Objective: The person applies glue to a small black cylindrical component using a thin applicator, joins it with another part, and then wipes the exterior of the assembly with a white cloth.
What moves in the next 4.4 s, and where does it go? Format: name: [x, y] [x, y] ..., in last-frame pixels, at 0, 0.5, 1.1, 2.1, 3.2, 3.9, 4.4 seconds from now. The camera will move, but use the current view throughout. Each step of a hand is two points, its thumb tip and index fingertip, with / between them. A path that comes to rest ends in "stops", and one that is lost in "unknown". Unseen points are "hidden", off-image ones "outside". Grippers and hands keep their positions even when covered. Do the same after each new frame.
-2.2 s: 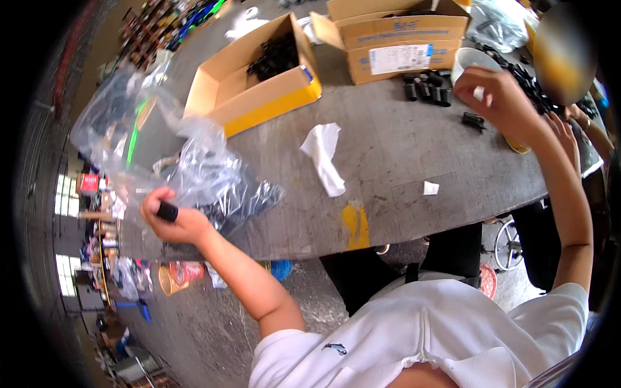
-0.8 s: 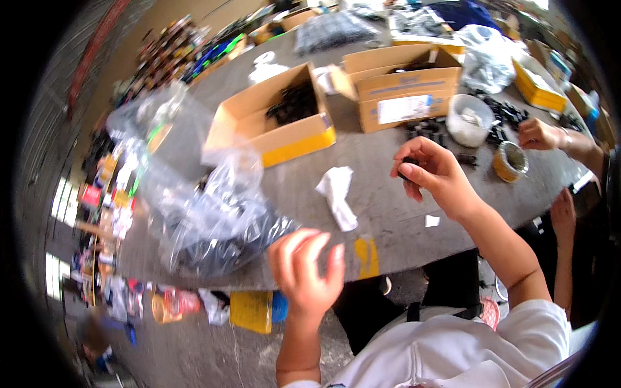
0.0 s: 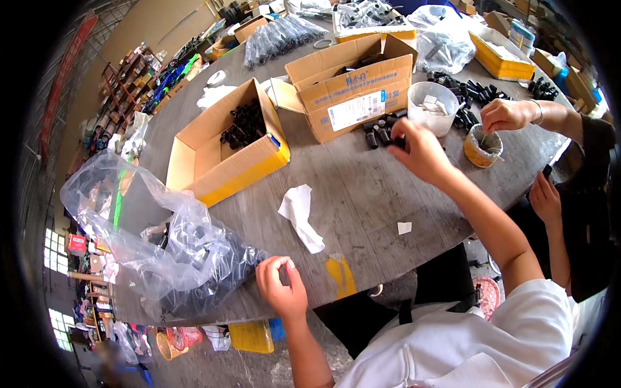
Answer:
short black cylindrical cap: [399, 143] [362, 173] stops
black cylindrical tube with shiny angled tip: [427, 156] [427, 156] [427, 156] hidden [426, 169] stops
left hand: [288, 263]/[286, 262] [290, 265]/[287, 263] [151, 260]/[148, 249] [418, 167]/[430, 149] [418, 179]/[421, 166] stops
right hand: [390, 148]/[395, 135] [357, 173]/[350, 155] [433, 192]/[424, 187] [438, 221]/[439, 211] [492, 157]/[492, 149] [493, 153]/[495, 151] [491, 149]/[499, 158]

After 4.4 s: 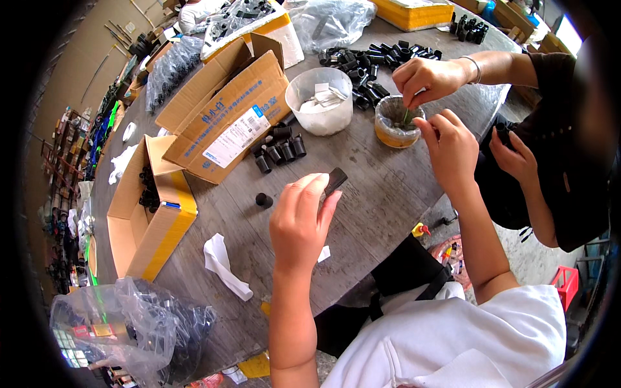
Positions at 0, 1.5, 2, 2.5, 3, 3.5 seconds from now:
black cylindrical tube with shiny angled tip: [334, 181] [336, 163] [331, 153] [331, 160] [330, 175] [370, 224]
thin metal glue applicator: hidden hidden hidden hidden [427, 122] [423, 209]
left hand: [332, 191]/[326, 178] [350, 170]/[332, 163] [345, 159]/[327, 156] [340, 166]/[331, 163] [326, 181]/[332, 174] [362, 241]/[369, 217]

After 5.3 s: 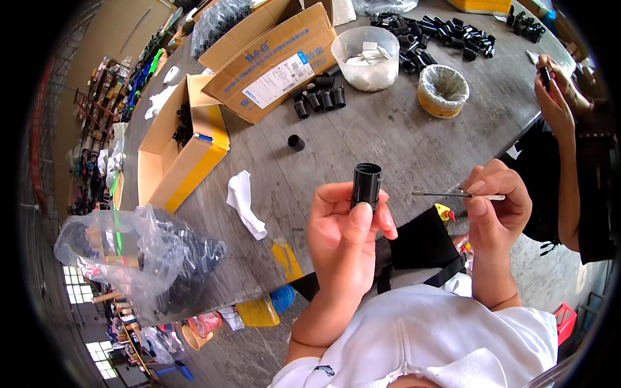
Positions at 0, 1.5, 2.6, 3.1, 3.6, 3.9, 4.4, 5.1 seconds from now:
short black cylindrical cap: [296, 143] [296, 143] [296, 143] [296, 143] [296, 143] [303, 161] [333, 233] [357, 248]
black cylindrical tube with shiny angled tip: [366, 186] [363, 222] [348, 195] [336, 219] [324, 226] [310, 230] [300, 255] [304, 281]
thin metal glue applicator: [456, 195] [412, 212] [453, 143] [455, 123] [457, 105] stops
left hand: [359, 209]/[358, 188] [383, 236]/[337, 224] [324, 209]/[342, 195] [332, 235]/[325, 219] [322, 240]/[314, 223] [306, 243]/[301, 226] [303, 272]/[279, 239] [316, 298]/[288, 272]
right hand: [465, 202]/[475, 194] [425, 220]/[435, 210] [463, 153]/[469, 151] [461, 98]/[466, 96] [355, 138]/[345, 120] [311, 154]/[293, 143] [361, 249]/[346, 202] [368, 270]/[365, 220]

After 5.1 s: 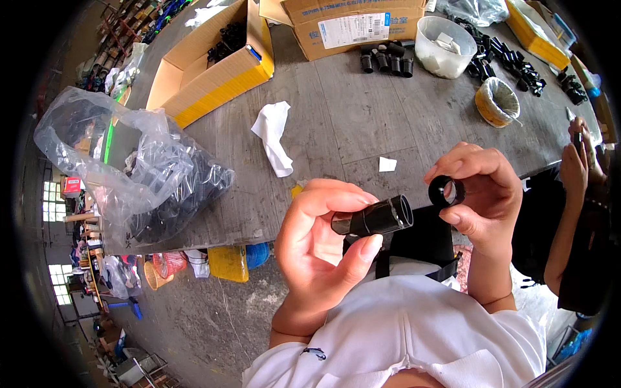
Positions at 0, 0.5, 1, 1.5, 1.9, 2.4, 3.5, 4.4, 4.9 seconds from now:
short black cylindrical cap: [446, 191] [440, 210] [449, 212] [452, 212] [447, 215] [450, 215] [451, 219] [454, 216] [441, 227]
black cylindrical tube with shiny angled tip: [375, 217] [387, 226] [393, 218] [399, 216] [400, 217] [400, 220] [400, 222] [410, 213] [398, 217]
left hand: [381, 241]/[357, 202] [393, 244]/[377, 206] [403, 237]/[390, 201] [411, 236]/[399, 199] [414, 236]/[394, 196] [413, 238]/[402, 202] [416, 242]/[403, 202] [418, 233]/[377, 188] [409, 237]/[392, 229]
right hand: [441, 221]/[454, 168] [428, 247]/[451, 201] [434, 245]/[445, 198] [432, 252]/[451, 194] [427, 249]/[447, 197] [430, 260]/[451, 198] [436, 269]/[454, 202] [432, 252]/[455, 199] [419, 250]/[448, 213]

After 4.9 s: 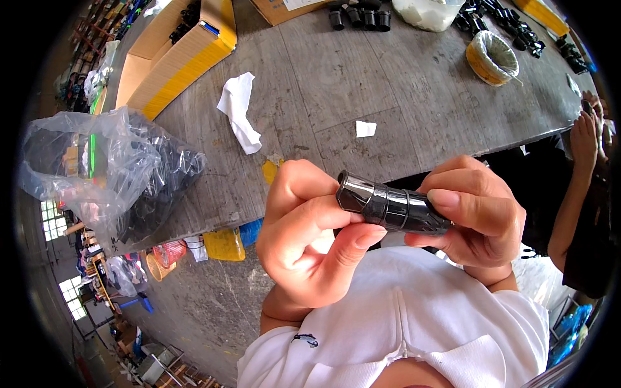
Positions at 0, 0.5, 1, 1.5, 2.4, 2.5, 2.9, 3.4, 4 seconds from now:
short black cylindrical cap: [428, 214] [427, 207] [415, 201] [422, 211] [423, 193] [420, 197] [421, 200] [416, 204] [419, 197]
black cylindrical tube with shiny angled tip: [373, 201] [367, 198] [363, 196] [372, 201] [371, 193] [369, 199] [370, 195] [373, 195] [377, 184]
left hand: [387, 226]/[366, 216] [384, 222]/[362, 211] [384, 222]/[363, 213] [391, 228]/[372, 214] [395, 245]/[362, 175] [389, 243]/[362, 181] [374, 222]/[364, 198] [368, 215]/[360, 202] [379, 231]/[349, 153]
right hand: [402, 240]/[437, 197] [399, 258]/[428, 182] [398, 232]/[424, 178] [398, 247]/[420, 190] [397, 220]/[424, 170] [392, 217]/[425, 168] [392, 228]/[420, 178] [391, 231]/[414, 192] [390, 205]/[427, 176]

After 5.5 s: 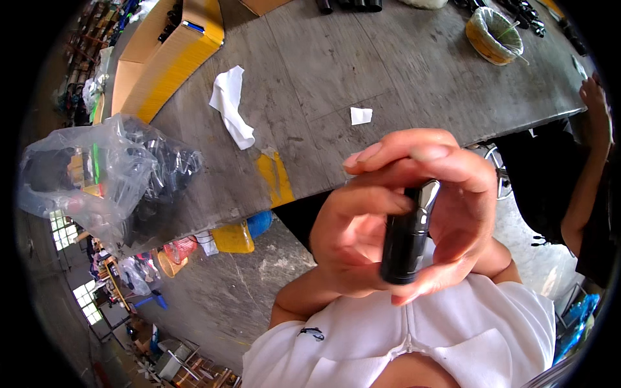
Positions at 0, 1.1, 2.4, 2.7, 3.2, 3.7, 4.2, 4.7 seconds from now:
short black cylindrical cap: [401, 258] [426, 249] [275, 242] [269, 254] [299, 247] [301, 260] [326, 265] [321, 273]
black cylindrical tube with shiny angled tip: [414, 210] [431, 208] [253, 217] [250, 226] [294, 223] [304, 240] [320, 246] [308, 236]
white cloth: [230, 105] [230, 105] [202, 117] [199, 157] [263, 266] [255, 273] [292, 270] [330, 218]
left hand: [417, 292]/[408, 207] [436, 293]/[419, 160] [308, 243]/[232, 195] [310, 254]/[214, 202] [319, 242]/[252, 198] [317, 243]/[269, 208] [351, 258]/[288, 215] [366, 300]/[289, 201]
right hand: [394, 305]/[420, 155] [460, 196]/[447, 190] [247, 118]/[243, 96] [250, 114]/[254, 101] [340, 261]/[333, 256] [333, 267]/[317, 253] [358, 256]/[337, 248] [393, 199]/[401, 182]

